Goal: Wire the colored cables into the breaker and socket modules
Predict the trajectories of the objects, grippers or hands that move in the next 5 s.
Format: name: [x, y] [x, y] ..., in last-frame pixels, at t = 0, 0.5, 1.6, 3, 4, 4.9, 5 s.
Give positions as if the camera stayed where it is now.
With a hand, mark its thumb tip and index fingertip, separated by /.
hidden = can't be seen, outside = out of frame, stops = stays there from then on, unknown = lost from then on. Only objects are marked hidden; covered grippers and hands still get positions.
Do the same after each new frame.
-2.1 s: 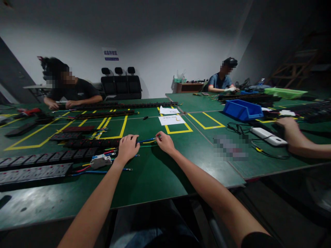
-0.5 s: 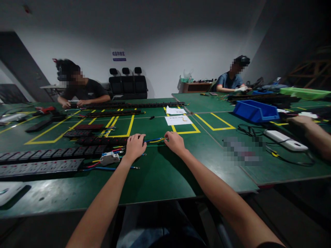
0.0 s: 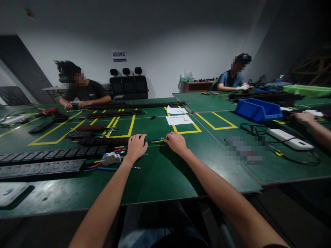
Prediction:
left hand: [146, 142]/[147, 136] [146, 142]/[147, 136] [145, 143]/[147, 136] [148, 143]/[149, 142] stops

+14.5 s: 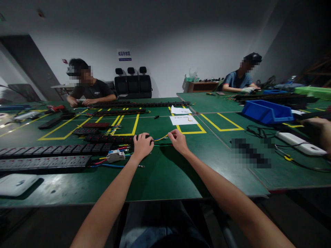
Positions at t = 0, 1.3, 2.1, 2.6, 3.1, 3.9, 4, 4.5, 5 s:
right hand: [168, 132]/[170, 136] [168, 137]/[173, 143] [169, 136]/[173, 142] [170, 138]/[170, 136] [167, 141]/[169, 141] [169, 138]/[170, 138] [171, 136]/[170, 135] [170, 139]/[166, 139] [176, 134]/[175, 134]

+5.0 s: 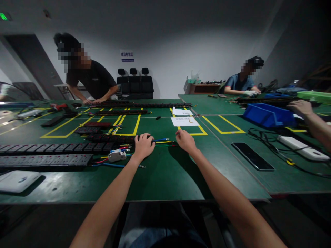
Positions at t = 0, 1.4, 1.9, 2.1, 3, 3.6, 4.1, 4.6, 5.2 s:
black socket module strip with colored wires: [122, 140] [122, 141] [120, 139] [120, 140] [118, 139] [103, 136] [80, 138] [72, 139] [70, 139]
left hand: [154, 142]/[154, 141] [153, 139]/[154, 138] [138, 133]/[139, 133] [131, 140]/[137, 136] [143, 144]/[148, 138] [127, 138]/[133, 131] [105, 139]/[113, 132] [96, 142]/[102, 136] [113, 135]/[112, 131]
right hand: [178, 136]/[176, 135] [172, 140]/[179, 147] [172, 140]/[178, 147] [172, 140]/[178, 147] [173, 136]/[178, 145] [173, 136]/[179, 145] [173, 138]/[178, 146] stops

